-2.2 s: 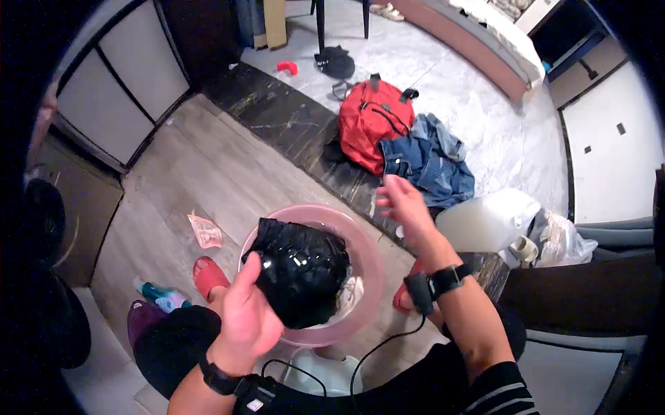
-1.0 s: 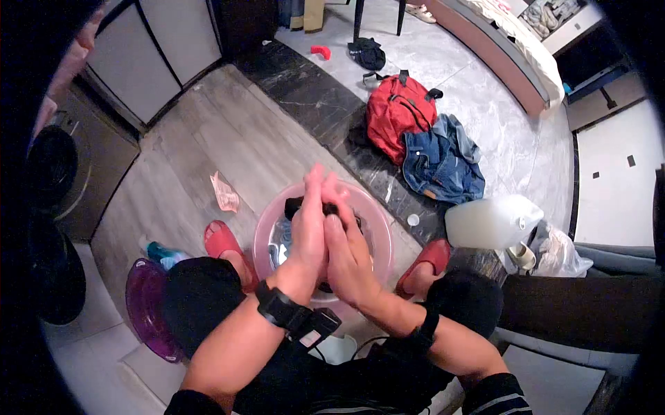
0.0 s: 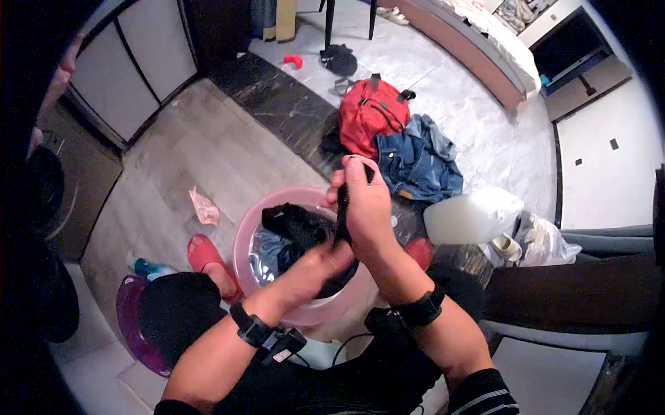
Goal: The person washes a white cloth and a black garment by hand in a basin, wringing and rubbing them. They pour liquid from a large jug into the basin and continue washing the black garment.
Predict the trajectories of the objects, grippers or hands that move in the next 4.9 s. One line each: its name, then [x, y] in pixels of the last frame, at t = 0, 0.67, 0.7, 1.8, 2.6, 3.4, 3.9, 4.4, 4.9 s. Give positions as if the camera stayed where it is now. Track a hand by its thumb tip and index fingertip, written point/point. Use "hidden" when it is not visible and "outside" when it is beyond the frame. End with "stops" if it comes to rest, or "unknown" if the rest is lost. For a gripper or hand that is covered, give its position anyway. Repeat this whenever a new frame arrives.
wet black garment: [343, 220] [306, 229] [312, 245] [308, 266] [321, 224] [365, 214] [304, 246] [307, 252] [311, 232]
left hand: [343, 246]/[355, 238] [289, 194]/[303, 199] [287, 198]/[305, 203] [303, 214]/[324, 213] [282, 184]/[295, 195] [318, 239]/[319, 232] [291, 204]/[316, 209] [292, 212]/[312, 214] [289, 195]/[305, 203]
right hand: [350, 162]/[342, 163] [305, 215]/[296, 203] [304, 213]/[297, 202] [303, 227]/[295, 210] [371, 173]/[358, 175] [427, 154]/[415, 150] [303, 216]/[307, 218] [312, 212]/[307, 218] [305, 214]/[308, 218]

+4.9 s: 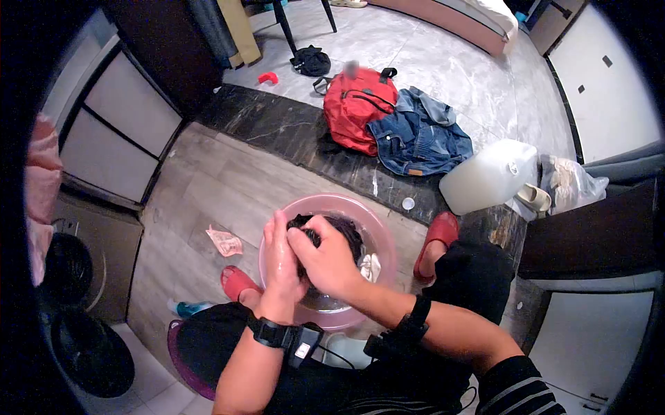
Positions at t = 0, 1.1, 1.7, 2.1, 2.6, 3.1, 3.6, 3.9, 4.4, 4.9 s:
wet black garment: [308, 244] [294, 262] [321, 271] [316, 253] [338, 216] [391, 206] [323, 240] [302, 251] [304, 242] [325, 253]
left hand: [277, 214]/[298, 216] [292, 226]/[312, 224] [296, 223]/[320, 224] [290, 219]/[313, 217] [339, 245]/[328, 217] [355, 271]/[355, 251] [291, 228]/[303, 207] [279, 226]/[311, 219] [268, 217]/[296, 217] [294, 226]/[316, 226]
right hand: [293, 229]/[300, 231] [300, 231]/[303, 234] [302, 218]/[310, 232] [313, 201]/[315, 212] [342, 184]/[328, 185] [427, 127]/[396, 134] [326, 209]/[326, 199] [298, 267]/[301, 245] [312, 229]/[323, 205] [292, 229]/[304, 231]

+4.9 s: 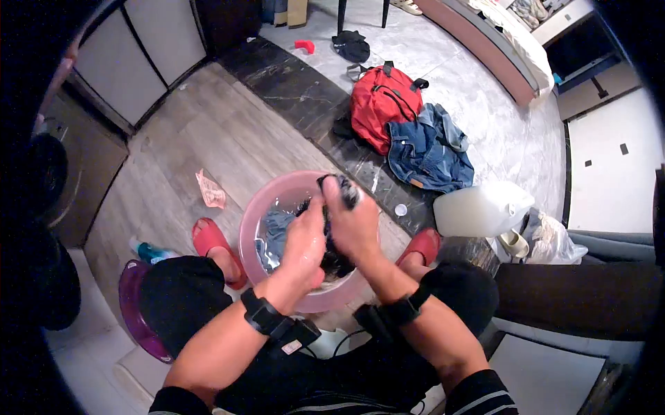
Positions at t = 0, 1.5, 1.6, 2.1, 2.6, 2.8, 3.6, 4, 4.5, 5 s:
wet black garment: [335, 230] [343, 234] [338, 227] [328, 190] [350, 208] [362, 206] [367, 191] [375, 204] [348, 203] [311, 217]
left hand: [310, 194]/[329, 201] [316, 200]/[337, 207] [319, 192]/[335, 194] [270, 160]/[280, 155] [317, 194]/[333, 179] [272, 172]/[310, 161] [341, 250]/[342, 231] [346, 259]/[365, 243] [327, 222]/[335, 206] [298, 195]/[326, 189]
right hand: [314, 195]/[321, 202] [335, 182]/[341, 186] [368, 162]/[364, 170] [386, 180]/[376, 158] [332, 225]/[329, 193] [355, 193]/[350, 173] [422, 139]/[398, 127] [426, 149]/[408, 144] [402, 170]/[395, 159] [290, 260]/[322, 196]

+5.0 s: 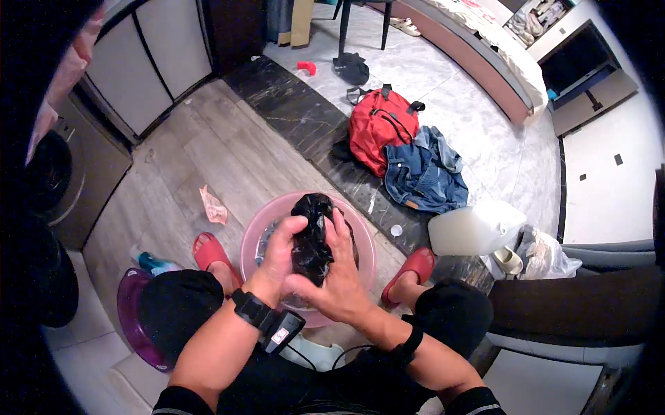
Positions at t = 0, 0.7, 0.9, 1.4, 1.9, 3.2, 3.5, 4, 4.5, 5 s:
wet black garment: [313, 237] [341, 245] [313, 229] [317, 239] [325, 248] [397, 266] [354, 233] [386, 228] [328, 233] [322, 251]
left hand: [301, 216]/[326, 211] [326, 212]/[342, 223] [302, 199]/[326, 205] [306, 216]/[328, 223] [314, 222]/[332, 224] [331, 252]/[341, 239] [309, 202]/[324, 193] [350, 265]/[352, 218] [307, 210]/[327, 201] [316, 200]/[339, 211]
right hand: [293, 275]/[323, 218] [341, 200]/[333, 209] [322, 223]/[328, 204] [314, 236]/[322, 219] [324, 223]/[324, 220] [468, 190]/[416, 211] [416, 173]/[393, 176] [423, 198]/[393, 177] [351, 221]/[355, 210] [326, 223]/[330, 208]

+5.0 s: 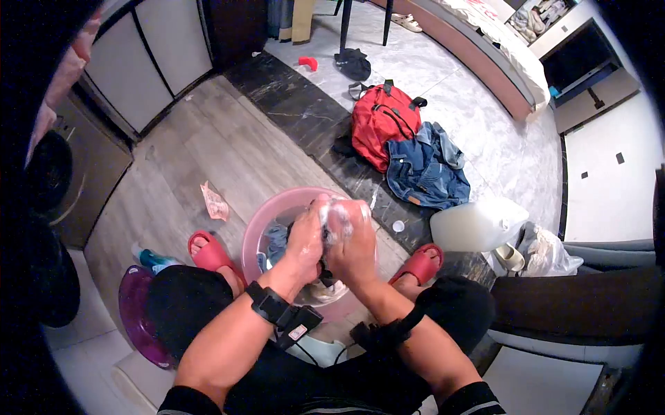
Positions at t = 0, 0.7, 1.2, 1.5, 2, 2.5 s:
wet black garment: [325, 247] [338, 231] [307, 235] [341, 239] [432, 218] [420, 210]
left hand: [320, 196]/[342, 207] [318, 198]/[343, 204] [305, 200]/[327, 203] [331, 218]/[352, 229] [339, 265]/[348, 240] [275, 191]/[286, 175]
right hand: [329, 219]/[333, 203] [353, 197]/[339, 195] [320, 222]/[323, 211] [365, 183]/[349, 190] [500, 156]/[470, 157] [547, 178]/[533, 172]

